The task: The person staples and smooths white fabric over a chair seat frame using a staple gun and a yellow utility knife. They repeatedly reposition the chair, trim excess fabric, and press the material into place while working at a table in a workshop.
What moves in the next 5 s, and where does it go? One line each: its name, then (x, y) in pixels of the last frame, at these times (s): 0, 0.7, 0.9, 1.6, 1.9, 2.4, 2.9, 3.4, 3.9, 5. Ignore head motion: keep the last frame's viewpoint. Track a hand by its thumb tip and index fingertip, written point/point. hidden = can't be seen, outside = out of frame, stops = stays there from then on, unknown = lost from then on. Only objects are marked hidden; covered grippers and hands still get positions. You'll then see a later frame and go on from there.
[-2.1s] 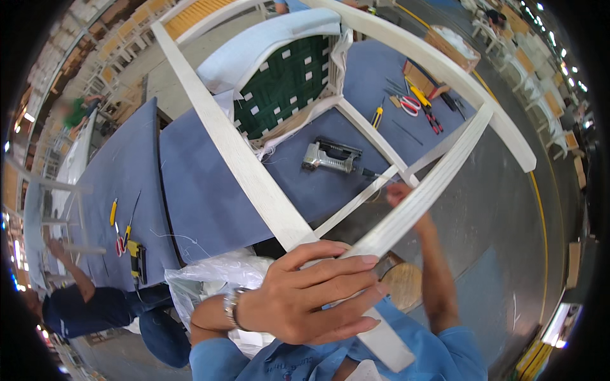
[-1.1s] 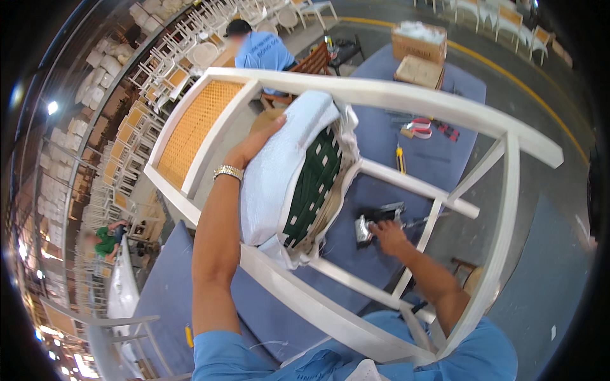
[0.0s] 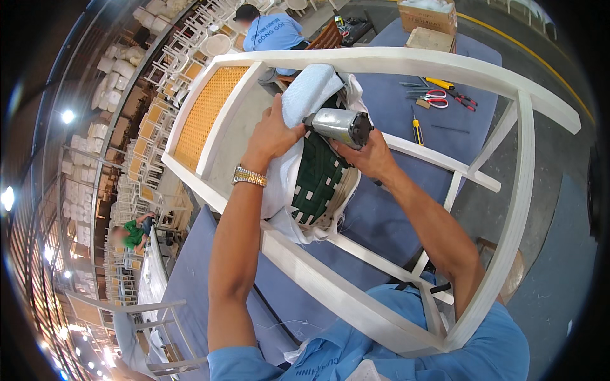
silver pneumatic staple gun: (340, 128) (331, 139) (328, 143) (339, 143) (331, 151) (326, 158) (335, 160) (328, 167) (316, 176) (313, 201)
left hand: (301, 128)/(274, 95) (294, 140)/(276, 94) (298, 152)/(287, 97) (298, 141)/(269, 112) (293, 148)/(265, 110) (288, 155)/(266, 111) (277, 145)/(257, 108) (288, 167)/(259, 127) (282, 169)/(259, 127) (275, 191)/(257, 141)
right hand: (333, 146)/(335, 130) (328, 158)/(327, 143) (324, 165)/(322, 146) (330, 163)/(332, 145) (326, 172)/(326, 152) (325, 179)/(325, 162) (329, 177)/(331, 160) (325, 187)/(324, 165) (322, 195)/(317, 170) (320, 218)/(309, 189)

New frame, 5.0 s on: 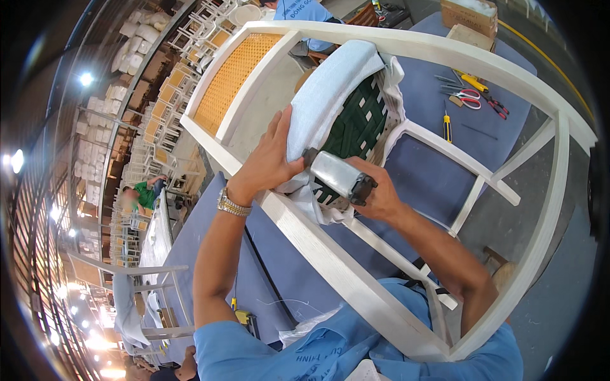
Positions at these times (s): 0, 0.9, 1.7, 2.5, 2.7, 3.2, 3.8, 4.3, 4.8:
white wooden chair with fabric seat and cane back: (341, 145) (338, 139) (338, 140) (339, 135) (339, 136) (338, 136) (338, 134) (356, 135) (343, 143)
silver pneumatic staple gun: (339, 177) (336, 186) (324, 191) (328, 198) (327, 201) (324, 204) (361, 190) (403, 153) (388, 101)
left hand: (299, 162)/(286, 107) (287, 170)/(273, 114) (288, 177)/(273, 118) (284, 102)/(283, 108) (288, 99)/(288, 111) (289, 99)/(287, 109) (249, 93)/(269, 71) (315, 47)/(328, 65) (346, 51)/(335, 49)
right hand: (342, 197)/(336, 164) (331, 205)/(327, 173) (330, 210)/(321, 176) (332, 216)/(322, 184) (334, 218)/(322, 184) (329, 224)/(319, 185) (355, 209)/(352, 186) (391, 171)/(393, 157) (375, 114)/(380, 104)

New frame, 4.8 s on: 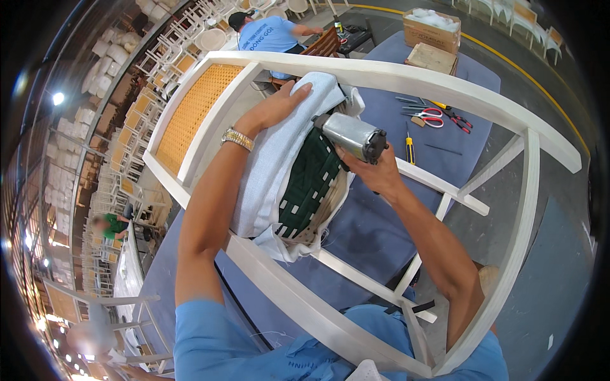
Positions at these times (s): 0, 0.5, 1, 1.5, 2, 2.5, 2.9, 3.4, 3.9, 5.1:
silver pneumatic staple gun: (352, 137) (345, 136) (340, 142) (354, 145) (328, 167) (324, 173) (346, 175) (326, 182) (325, 182) (308, 224)
left hand: (309, 86)/(297, 83) (318, 95)/(293, 81) (320, 101)/(296, 84) (268, 101)/(285, 110) (294, 119)/(279, 100) (297, 125)/(275, 105) (222, 99)/(246, 94) (272, 131)/(265, 121) (293, 165)/(274, 135) (251, 146)/(247, 158)
right hand: (339, 153)/(343, 141) (332, 155)/(337, 139) (330, 161)/(332, 147) (341, 160)/(343, 147) (324, 187)/(327, 168) (321, 192)/(323, 169) (340, 185)/(341, 172) (322, 198)/(323, 179) (323, 197)/(326, 176) (308, 239)/(306, 213)

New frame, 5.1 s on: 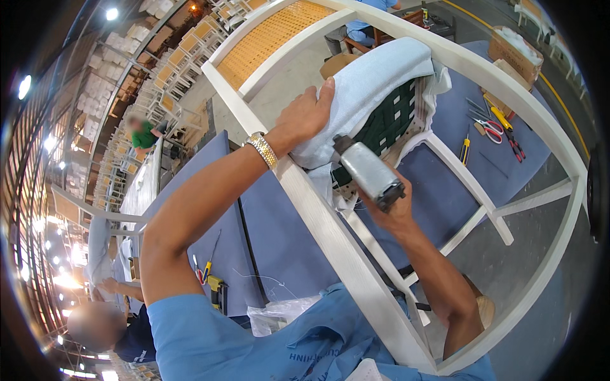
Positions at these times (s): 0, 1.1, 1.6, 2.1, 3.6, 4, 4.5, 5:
white wooden chair with fabric seat and cane back: (372, 129) (349, 119) (363, 154) (411, 183) (399, 144) (370, 144) stops
silver pneumatic staple gun: (369, 173) (413, 190) (424, 254) (507, 320) (489, 158) stops
left hand: (329, 81)/(315, 95) (365, 255)/(369, 185) (375, 274)/(387, 247) (338, 231)/(366, 222) (324, 201)/(273, 194) (286, 162)/(252, 163) (292, 165)/(261, 162) (291, 168)/(257, 168)
right hand: (357, 192)/(364, 165) (401, 203)/(409, 192) (424, 262)/(426, 247) (495, 315)/(500, 312) (524, 120)/(518, 105) unknown

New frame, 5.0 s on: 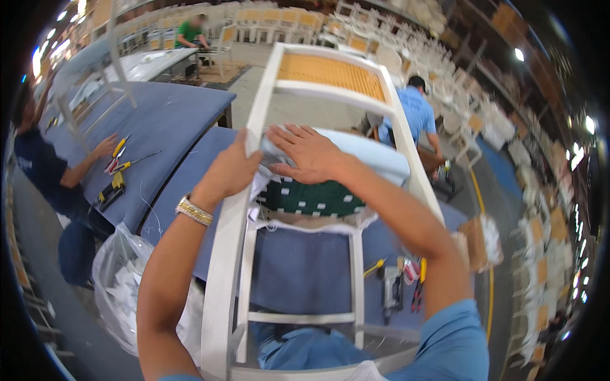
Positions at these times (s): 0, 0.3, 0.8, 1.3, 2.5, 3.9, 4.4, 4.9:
white wooden chair with fabric seat and cane back: (319, 192) (328, 192) (330, 190) (328, 191) (335, 189) (324, 186) (334, 188) (331, 188)
left hand: (261, 153)/(242, 132) (267, 151)/(252, 129) (274, 128)/(259, 106) (345, 142)/(316, 134) (360, 265)/(369, 225) (355, 254)/(341, 229) (341, 263)/(339, 233) (339, 249)/(334, 221)
right hand: (277, 162)/(275, 135) (311, 99)/(308, 98) (341, 157)/(327, 138) (392, 128)/(381, 131) (350, 138)/(347, 135) (345, 152)/(338, 133) (296, 154)/(291, 131) (351, 141)/(349, 136)

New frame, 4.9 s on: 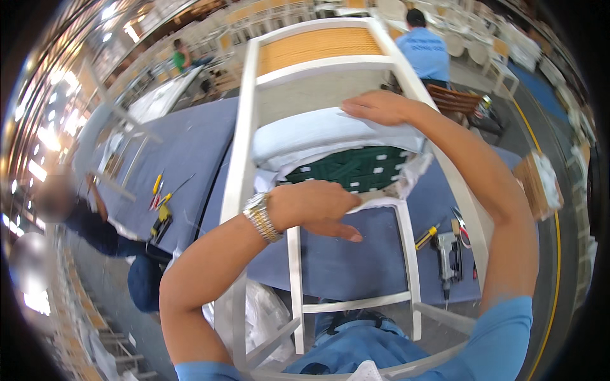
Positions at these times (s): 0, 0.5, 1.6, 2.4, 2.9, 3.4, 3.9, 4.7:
white wooden chair with fabric seat and cane back: (341, 170) (330, 179) (355, 182) (349, 221) (346, 200) (388, 180) (416, 162) (370, 142)
left hand: (354, 240)/(348, 207) (371, 259)/(362, 232) (320, 187)/(314, 173) (205, 250)/(201, 234) (291, 313)/(307, 323) (289, 324)/(297, 329) (319, 218)/(306, 215) (234, 193)/(226, 177)
right hand: (345, 112)/(347, 106) (309, 146)/(301, 113) (431, 254)/(425, 211) (442, 224)/(438, 199) (474, 256)/(495, 201) (526, 240)/(536, 207) (519, 267)/(528, 239) (459, 271)/(472, 248)

